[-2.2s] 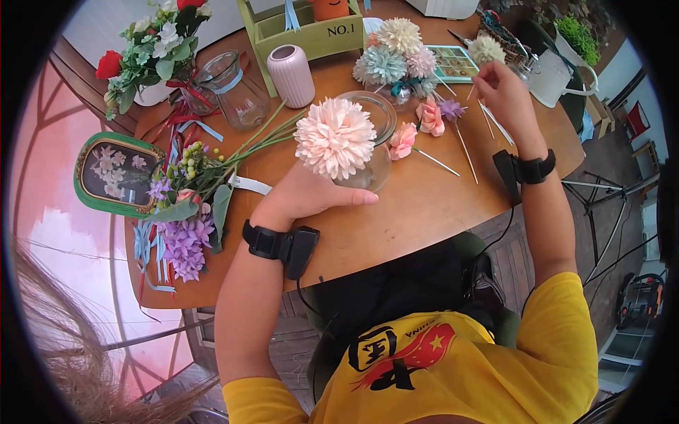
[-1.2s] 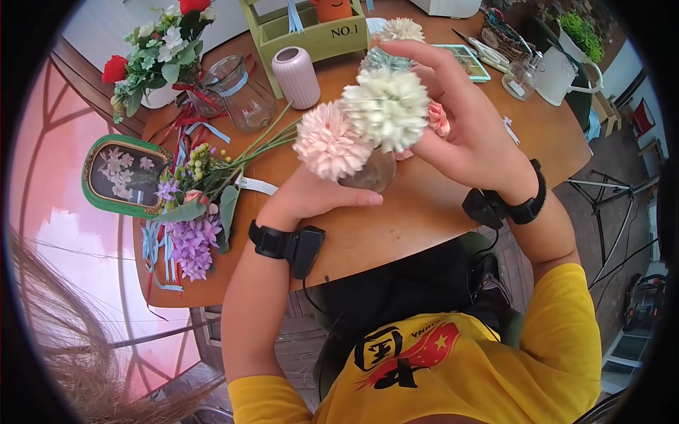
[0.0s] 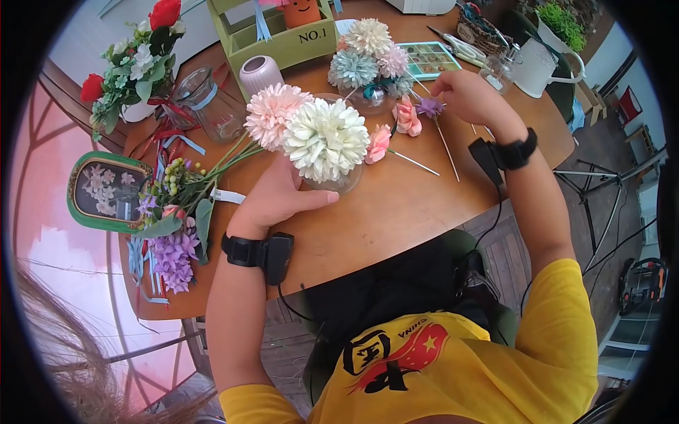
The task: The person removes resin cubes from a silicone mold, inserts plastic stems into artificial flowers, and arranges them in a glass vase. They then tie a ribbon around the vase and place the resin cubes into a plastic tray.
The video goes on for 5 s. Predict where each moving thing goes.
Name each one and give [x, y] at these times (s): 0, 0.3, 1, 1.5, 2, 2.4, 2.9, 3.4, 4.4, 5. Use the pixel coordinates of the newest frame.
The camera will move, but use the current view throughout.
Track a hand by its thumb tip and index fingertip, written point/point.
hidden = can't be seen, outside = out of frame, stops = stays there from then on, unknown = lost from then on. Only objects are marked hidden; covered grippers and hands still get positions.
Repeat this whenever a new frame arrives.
blue-grey pompom flower: hidden hidden [423, 70] [474, 53] [417, 34] [364, 109] stops
white pompom flower: hidden hidden hidden hidden hidden hidden hidden hidden [465, 1] outside
left hand: [339, 199]/[323, 132] [337, 199]/[324, 131] [339, 198]/[329, 133] [341, 198]/[326, 132] [343, 198]/[331, 130] [345, 196]/[339, 127] [343, 196]/[332, 135] [344, 197]/[332, 136] [343, 196]/[332, 131] [348, 219]/[283, 108]
right hand: [442, 94]/[440, 93] [418, 93]/[427, 86] [441, 76]/[441, 67] [491, 66]/[473, 28] [394, 65]/outside [401, 121]/[344, 77] [438, 81]/[423, 78] [413, 87]/[405, 87] [448, 37]/[445, 28] [362, 26]/outside

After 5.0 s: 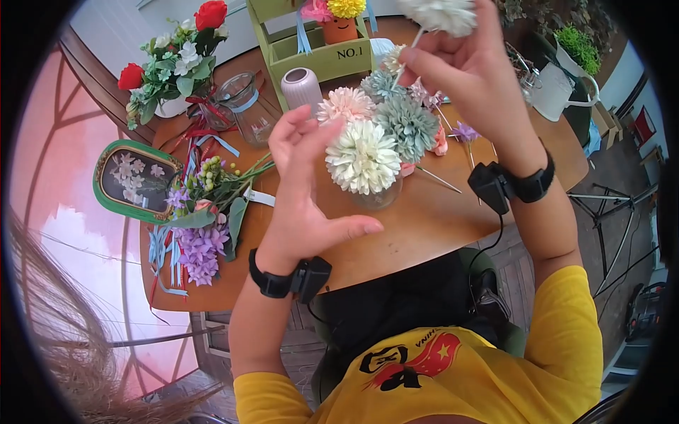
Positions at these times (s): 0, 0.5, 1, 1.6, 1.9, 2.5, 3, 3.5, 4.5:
pale green pompom flower: [363, 156] [347, 141] [341, 144] [337, 142] stops
blue-grey pompom flower: [408, 126] [408, 126] [391, 153] [393, 144] stops
white pompom flower: [441, 13] [380, 79] [387, 109] [390, 98] stops
left hand: [383, 224]/[335, 120] [353, 168]/[334, 119] [344, 178]/[322, 133] [333, 176]/[294, 107] [339, 169]/[325, 126] [339, 174]/[342, 153] [337, 173]/[329, 143] [318, 187]/[322, 174] [172, 226]/[173, 232]
right hand: [408, 55]/outside [383, 107]/[374, 71] [398, 156]/[388, 101] [447, 107]/[431, 67] [417, 175]/[419, 181] [396, 182]/[397, 185] [396, 174]/[403, 181] [400, 158]/[406, 163] [402, 147]/[404, 153]

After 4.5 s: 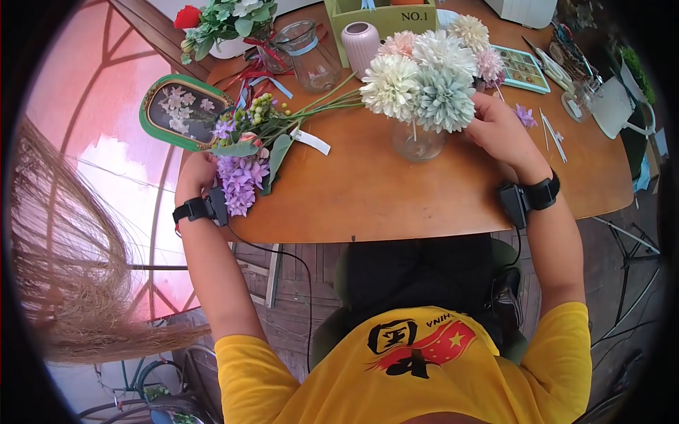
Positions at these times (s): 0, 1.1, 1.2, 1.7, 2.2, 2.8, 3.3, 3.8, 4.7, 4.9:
red printed ribbon: hidden [184, 46] [195, 22] [589, 144] [507, 62] [477, 143] [381, 143] [423, 170] stops
left hand: [214, 159]/[214, 164] [143, 46]/[160, 42] [137, 29]/[167, 14] unknown
right hand: [455, 113]/[457, 121] [460, 98]/[462, 109] [467, 91]/[466, 103] [564, 147]/[489, 142] [524, 80]/[496, 70] [464, 109]/[464, 117] [457, 169]/[453, 170] [454, 173]/[428, 167] [447, 201]/[434, 200] [448, 203]/[427, 196]

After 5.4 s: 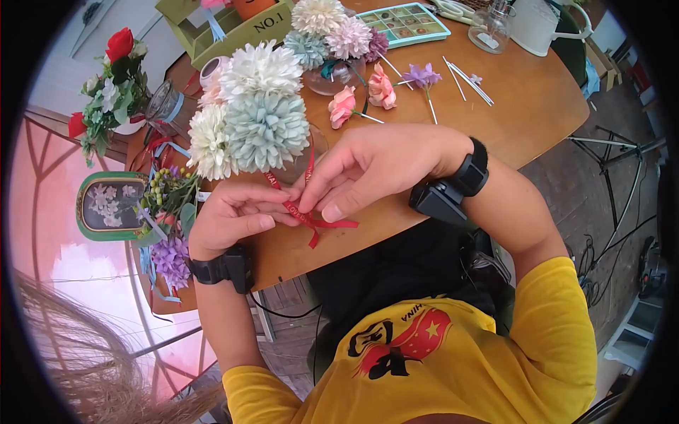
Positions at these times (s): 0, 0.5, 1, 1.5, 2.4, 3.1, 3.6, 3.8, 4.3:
red printed ribbon: [297, 211] [292, 205] [287, 206] [290, 209] [282, 207] stops
mauve pompom flower: [376, 45] [376, 45] [376, 45] [376, 45] [367, 43] outside [169, 50] outside [354, 38]
left hand: [268, 225]/[286, 195] [278, 223]/[293, 191] [278, 220]/[283, 194] [281, 222]/[285, 196] [272, 216]/[272, 173] [276, 211]/[283, 184] [276, 214]/[284, 185] [276, 211]/[283, 183] [277, 211]/[276, 184]
right hand: [330, 219]/[304, 215] [326, 217]/[297, 212] [388, 76]/[384, 86] [365, 71]/[363, 80] [380, 72]/[380, 72] outside [200, 79]/[139, 12] unknown

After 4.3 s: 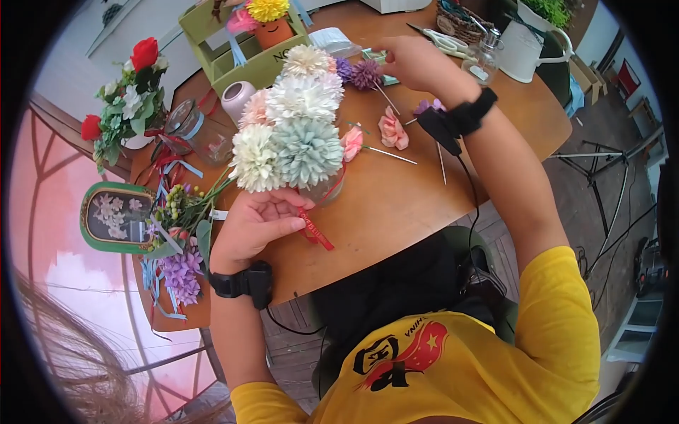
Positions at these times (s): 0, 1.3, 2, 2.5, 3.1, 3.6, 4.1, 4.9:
red printed ribbon: [306, 219] [305, 216] [305, 217] [307, 217] [307, 206] [308, 211] [308, 208] [309, 179]
pink rose with stem: [352, 142] [264, 71] [265, 117] stops
left hand: [300, 227]/[299, 202] [301, 227]/[308, 204] [299, 227]/[305, 203] [292, 220]/[290, 190] [295, 217]/[293, 188] [294, 217]/[288, 202] [299, 220]/[292, 205] [280, 191]/[279, 169]
right hand: [381, 66]/[377, 47] [268, 92]/[215, 54] [351, 26]/[330, 30] [326, 244]/[341, 225] [332, 215]/[338, 208] [326, 211]/[319, 187] [333, 192]/[317, 179] [359, 172]/[353, 171]

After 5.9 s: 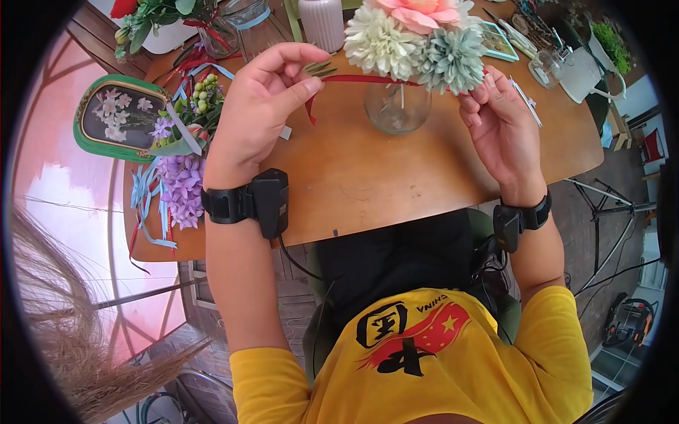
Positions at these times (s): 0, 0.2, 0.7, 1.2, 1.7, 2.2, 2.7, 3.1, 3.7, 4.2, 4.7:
red printed ribbon: [371, 79] [364, 81] [365, 116] [389, 116] [380, 99] [392, 98] [385, 95] [389, 88] [398, 89] [402, 101] [389, 102]
left hand: [318, 83]/[323, 58] [311, 90]/[315, 63] [339, 135]/[344, 121] [355, 111]/[356, 106] [367, 110]/[373, 103] [380, 104]/[382, 96] [378, 95]/[381, 74] [381, 99]/[387, 77] [385, 100]/[383, 80] [389, 112]/[389, 91] [375, 116]/[373, 98]
right hand: [492, 76]/[485, 80] [481, 80]/[468, 77] [428, 125]/[431, 121] [435, 140]/[436, 124] [417, 116]/[418, 100] [432, 106]/[413, 95] [419, 100]/[416, 89] [417, 102]/[416, 89] [419, 104]/[428, 91] [408, 115]/[412, 95] [417, 112]/[415, 93]

